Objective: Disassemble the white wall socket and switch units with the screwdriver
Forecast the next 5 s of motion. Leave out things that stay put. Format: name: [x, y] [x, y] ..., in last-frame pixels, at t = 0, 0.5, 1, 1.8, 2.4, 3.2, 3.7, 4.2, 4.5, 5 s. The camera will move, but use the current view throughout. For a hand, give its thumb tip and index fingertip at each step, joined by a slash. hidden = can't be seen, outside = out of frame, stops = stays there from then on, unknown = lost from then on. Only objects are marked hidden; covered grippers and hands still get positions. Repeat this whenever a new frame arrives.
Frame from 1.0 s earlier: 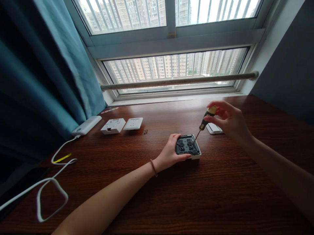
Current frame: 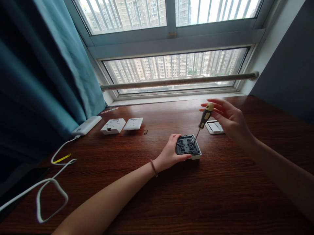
right hand: [210, 113]/[208, 101] [208, 116]/[210, 104] [206, 117]/[211, 106] [207, 116]/[210, 104] [208, 116]/[213, 102] [206, 117]/[211, 104] [207, 117]/[210, 101] [207, 119]/[212, 104] [203, 121]/[209, 105] [202, 121]/[209, 102]

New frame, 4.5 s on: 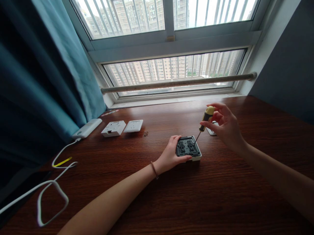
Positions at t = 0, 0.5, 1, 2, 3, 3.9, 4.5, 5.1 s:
yellow and black screwdriver: [203, 126] [204, 126] [204, 126] [218, 143] [217, 159] [215, 157] [215, 158] [225, 149]
right hand: [202, 123]/[208, 107] [202, 123]/[208, 104] [202, 123]/[209, 102] [202, 134]/[203, 130] [197, 148]/[199, 144] [196, 149]/[199, 144] [196, 148]/[199, 145] [214, 130]/[215, 137]

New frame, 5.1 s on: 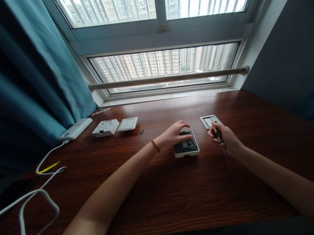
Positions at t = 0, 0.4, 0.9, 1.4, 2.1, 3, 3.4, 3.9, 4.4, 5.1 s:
yellow and black screwdriver: [222, 142] [214, 112] [205, 133] [204, 135] [210, 119] [208, 120] [207, 121] [201, 118] stops
left hand: [193, 138]/[194, 131] [193, 156]/[191, 133] stops
right hand: [210, 124]/[212, 132] [214, 102]/[219, 105] [193, 138]/[194, 136] [192, 140]/[198, 140] [207, 107]/[210, 118] [203, 113]/[207, 119] [201, 115]/[206, 119] [200, 119]/[205, 98] [206, 110]/[206, 95] [207, 109]/[210, 96]

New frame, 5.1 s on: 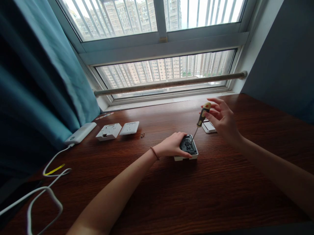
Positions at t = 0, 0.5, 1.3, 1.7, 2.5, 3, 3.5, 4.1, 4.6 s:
yellow and black screwdriver: [201, 121] [200, 122] [198, 123] [200, 124] [198, 123] [200, 122] [214, 140] [210, 147] [211, 146]
left hand: [192, 159]/[190, 136] [192, 159]/[190, 136] [192, 159]/[190, 136] [192, 159]/[190, 136] [192, 158]/[190, 136] [192, 159]/[190, 136] [191, 147]/[191, 141] [192, 143]/[191, 142] [191, 141]/[192, 141]
right hand: [204, 114]/[207, 101] [204, 116]/[205, 101] [203, 118]/[203, 104] [205, 117]/[206, 105] [202, 118]/[206, 102] [203, 117]/[207, 100] [195, 127]/[195, 125] [189, 137]/[190, 136] [189, 140]/[189, 138]

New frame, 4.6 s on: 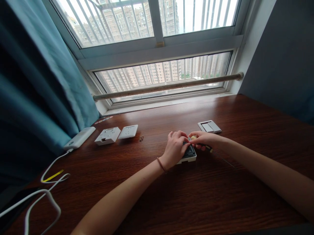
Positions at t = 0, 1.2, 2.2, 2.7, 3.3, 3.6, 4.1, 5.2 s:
yellow and black screwdriver: [209, 148] [209, 149] [214, 146] [219, 162] [219, 169] [219, 168] [217, 167] [222, 153]
dark grey switch mechanism: [185, 150] [182, 149] [182, 149] [182, 148] [181, 148] [181, 148] [181, 147] [199, 131]
white switch back box: [186, 155] [183, 155] [183, 155] [184, 154] [183, 153] [183, 153] [183, 153] [181, 150]
small metal screw: [188, 142] [144, 137] stops
left hand: [189, 144]/[190, 144] [145, 134]/[145, 135] [168, 133]/[168, 128] [179, 162]/[172, 137] [180, 161]/[174, 139] [179, 161]/[174, 139] [179, 161]/[172, 138] [181, 165]/[171, 137]
right hand: [187, 142]/[188, 140] [187, 142]/[188, 141] [192, 134]/[196, 137] [197, 144]/[194, 143] [196, 150]/[191, 146] [198, 148]/[194, 148] [198, 145]/[193, 146] [205, 131]/[209, 135]

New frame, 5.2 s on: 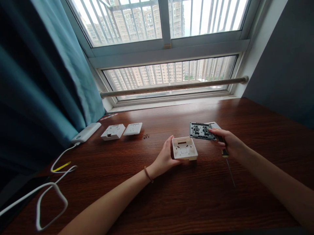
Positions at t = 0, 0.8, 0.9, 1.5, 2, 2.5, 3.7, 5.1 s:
yellow and black screwdriver: [225, 153] [219, 166] [220, 167] [220, 167] [221, 156] [215, 156] [207, 146] [207, 146]
dark grey switch mechanism: [203, 131] [191, 148] [191, 148] [190, 151] stops
white switch back box: [184, 149] [166, 134] [166, 134] [166, 134] [166, 134] [167, 136] [184, 144] hidden
left hand: [184, 162]/[175, 136] [162, 136]/[157, 132] [162, 136]/[157, 132] [162, 136]/[158, 132] [162, 136]/[158, 132] [163, 138]/[158, 131] [187, 166]/[170, 139] unknown
right hand: [209, 131]/[213, 135] [197, 146]/[199, 148] [196, 147]/[199, 148] [194, 149]/[202, 153] [203, 141]/[206, 139] [202, 143]/[201, 139] [195, 158]/[191, 160] [196, 153]/[191, 151]

